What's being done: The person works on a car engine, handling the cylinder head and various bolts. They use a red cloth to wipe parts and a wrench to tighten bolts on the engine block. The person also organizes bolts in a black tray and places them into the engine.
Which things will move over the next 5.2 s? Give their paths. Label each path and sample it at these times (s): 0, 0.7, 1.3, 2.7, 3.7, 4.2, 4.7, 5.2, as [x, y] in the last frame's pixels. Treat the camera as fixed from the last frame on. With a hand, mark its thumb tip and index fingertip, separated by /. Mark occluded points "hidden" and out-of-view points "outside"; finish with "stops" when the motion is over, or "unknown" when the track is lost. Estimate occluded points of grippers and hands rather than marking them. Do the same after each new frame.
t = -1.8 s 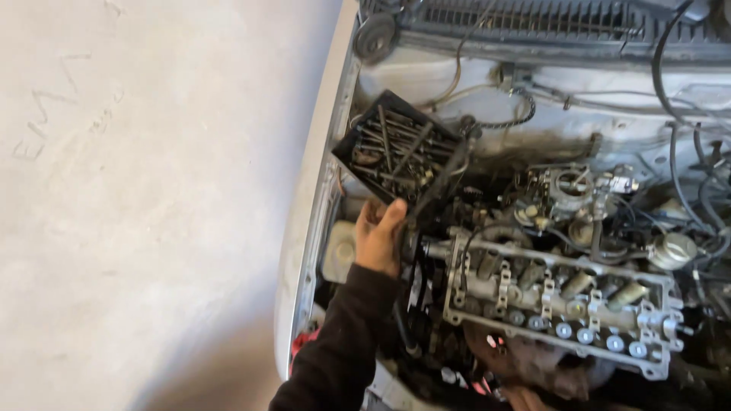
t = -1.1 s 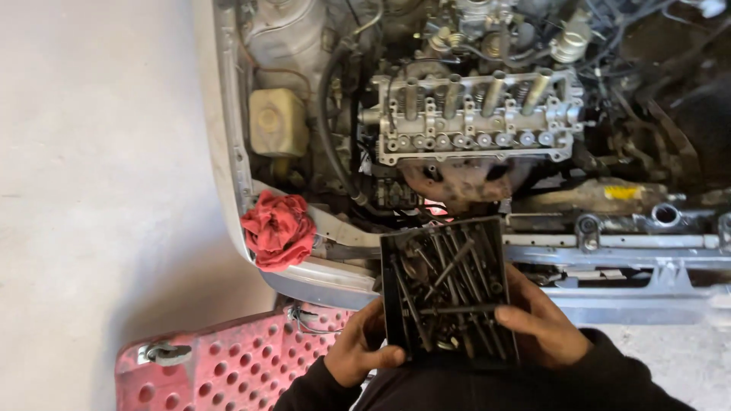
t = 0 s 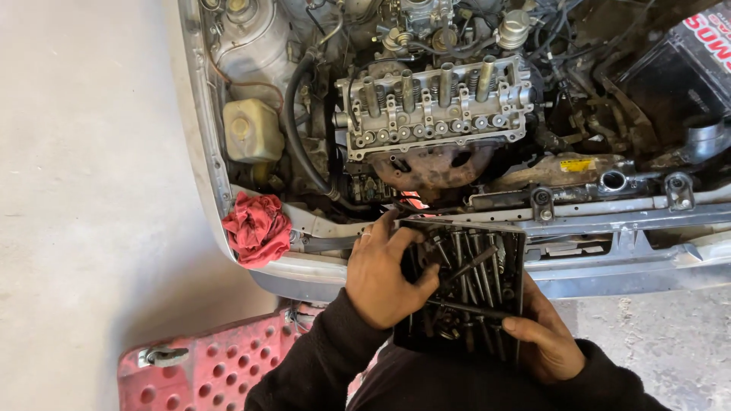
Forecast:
black tray of bolts: [459, 291] [464, 298] [468, 302] [455, 303] [460, 293] [461, 290] [464, 288] [490, 282]
dark hex key wrench: [405, 290] [405, 290] [405, 290] [405, 290] [405, 290] [422, 284] [388, 273] [352, 148]
left hand: [434, 270]/[418, 236] [437, 257]/[425, 240] [430, 263]/[421, 249] [437, 271]/[428, 255] [406, 283]/[397, 270] [408, 310]/[420, 297] [408, 300]/[416, 284] [352, 148]/[348, 141]
right hand: [509, 323]/[506, 267] [507, 323]/[504, 276] [508, 326]/[500, 284] [505, 333]/[487, 273] [514, 321]/[491, 268] [513, 317]/[490, 267] [514, 316]/[494, 266] [537, 312]/[513, 271]

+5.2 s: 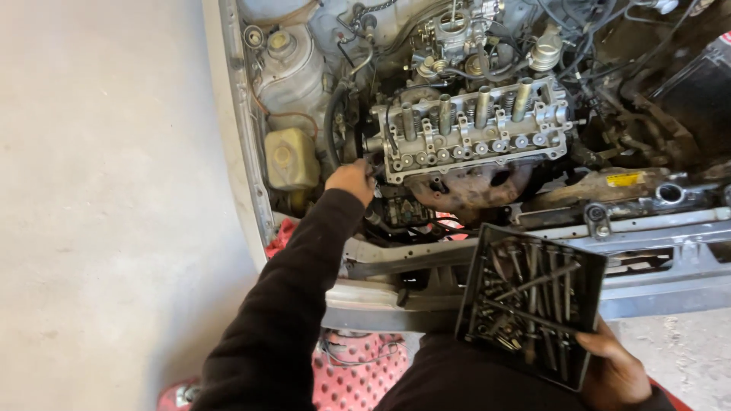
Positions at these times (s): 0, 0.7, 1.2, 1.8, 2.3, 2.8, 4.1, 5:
black tray of bolts: [531, 306] [528, 313] [522, 308] [523, 300] [525, 306] [522, 294] [536, 289] [530, 287]
dark hex key wrench: [372, 171] [376, 169] [379, 168] hidden hidden hidden [364, 168] [343, 109]
left hand: [375, 174]/[369, 168] [384, 166]/[385, 160] [381, 171]/[382, 161] [377, 175]/[382, 166] [382, 170]/[379, 166] [383, 171]/[374, 173] [374, 168]/[364, 164] [356, 108]/[354, 101]
right hand: [587, 339]/[555, 293] [571, 357]/[560, 315] [565, 346]/[556, 306] [567, 340]/[550, 295] [568, 343]/[556, 309] [565, 333]/[553, 294] [579, 328]/[570, 285] [571, 328]/[564, 287]

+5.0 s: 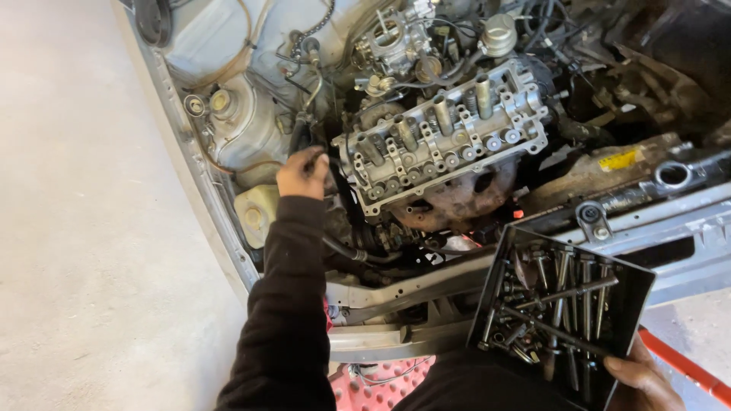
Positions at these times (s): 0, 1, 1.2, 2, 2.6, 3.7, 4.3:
dark hex key wrench: [311, 164] [337, 163] [338, 161] hidden hidden [342, 128] [363, 142]
left hand: [325, 158]/[321, 150] [336, 166]/[337, 155] [336, 165]/[339, 155] [353, 159]/[345, 158] [353, 163]/[344, 158] [352, 135]/[346, 123] [373, 147]/[366, 136]
right hand: [615, 367]/[601, 308] [607, 367]/[605, 314] [603, 369]/[605, 313] [609, 372]/[605, 319] stops

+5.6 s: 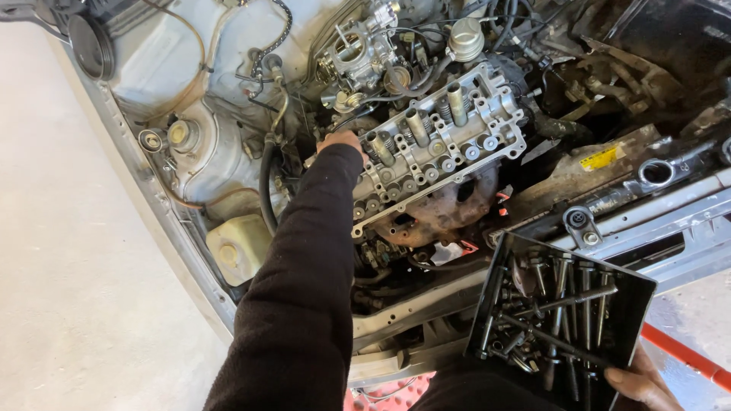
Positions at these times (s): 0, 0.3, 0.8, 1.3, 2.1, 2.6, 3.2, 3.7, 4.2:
dark hex key wrench: hidden hidden hidden hidden [352, 150] [347, 154] [356, 194] hidden hidden
left hand: [365, 155]/[349, 149] [367, 154]/[348, 147] [364, 155]/[351, 143] [369, 159]/[351, 145] [357, 163]/[340, 147] [348, 165]/[332, 148] [359, 205]/[347, 187] [364, 208]/[353, 197] [376, 205]/[372, 192]
right hand: [617, 381]/[611, 317] [615, 376]/[606, 316] [616, 369]/[607, 306] [614, 366]/[607, 305] [617, 364]/[605, 305] [615, 357]/[606, 307] [608, 362]/[600, 309] stops

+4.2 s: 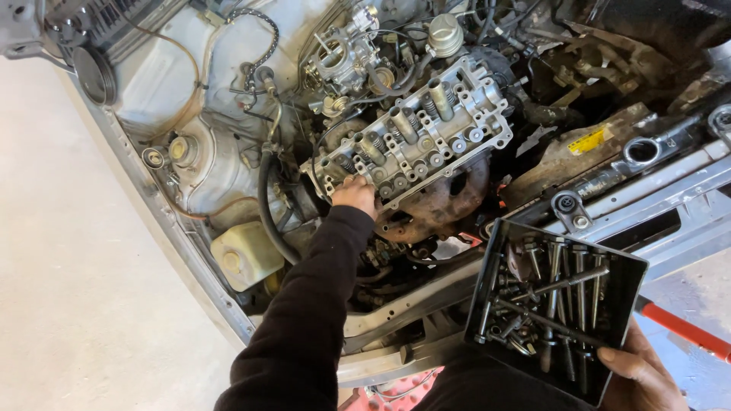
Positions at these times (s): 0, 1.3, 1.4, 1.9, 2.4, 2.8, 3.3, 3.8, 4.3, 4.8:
black tray of bolts: [555, 308] [555, 306] [553, 307] [555, 312] [562, 316] [565, 319] [554, 322] [659, 332] [559, 333] [587, 332]
dark hex key wrench: hidden [366, 202] [361, 200] [407, 115] [459, 71] [453, 64] [466, 90] [487, 107] [517, 132] [563, 171]
left hand: [375, 206]/[370, 193] [367, 205]/[362, 187] [364, 205]/[357, 186] [412, 116]/[405, 105] [459, 76]/[452, 61] [457, 69]/[447, 56] [466, 97]/[459, 78] [459, 96]/[458, 87] [457, 101]/[452, 84] [607, 179]/[584, 172]
right hand: [609, 357]/[600, 299] [609, 356]/[600, 299] [608, 354]/[598, 296] [612, 359]/[603, 293] [605, 369]/[616, 311] [613, 374]/[617, 313] [623, 380]/[624, 325] [715, 350]/[677, 264] [605, 390]/[614, 328] [657, 394]/[640, 318]

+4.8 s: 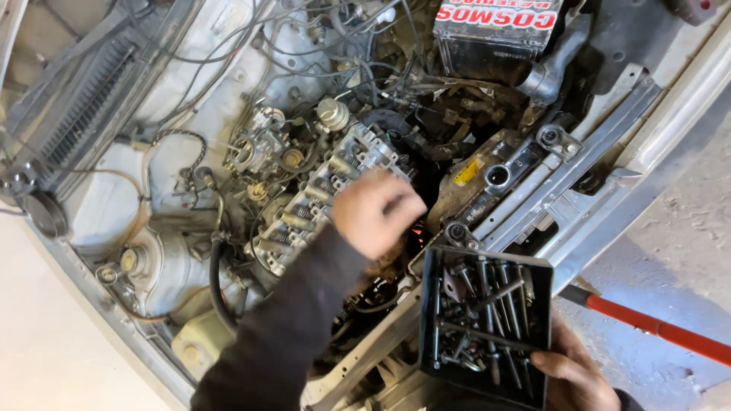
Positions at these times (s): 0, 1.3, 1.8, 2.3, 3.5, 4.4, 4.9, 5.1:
black tray of bolts: [485, 325] [497, 367] [481, 358] [505, 262] [480, 73] [488, 31] [481, 42] [467, 44]
dark hex key wrench: [392, 205] [442, 397] [380, 319] [449, 239] [433, 82] [432, 88] [412, 184] [418, 195]
left hand: [420, 204]/[410, 202] [450, 410]/[443, 391] [381, 347]/[387, 340] [457, 251]/[443, 255] [443, 90]/[438, 99] [446, 88]/[445, 102] [419, 192]/[423, 197] [426, 201]/[430, 208]
right hand: [540, 363]/[526, 300] [561, 396]/[524, 328] [536, 389]/[509, 322] [554, 281]/[535, 238] [528, 48]/[529, 35] [497, 31]/[479, 25] [493, 30]/[478, 36] [471, 49]/[467, 51]

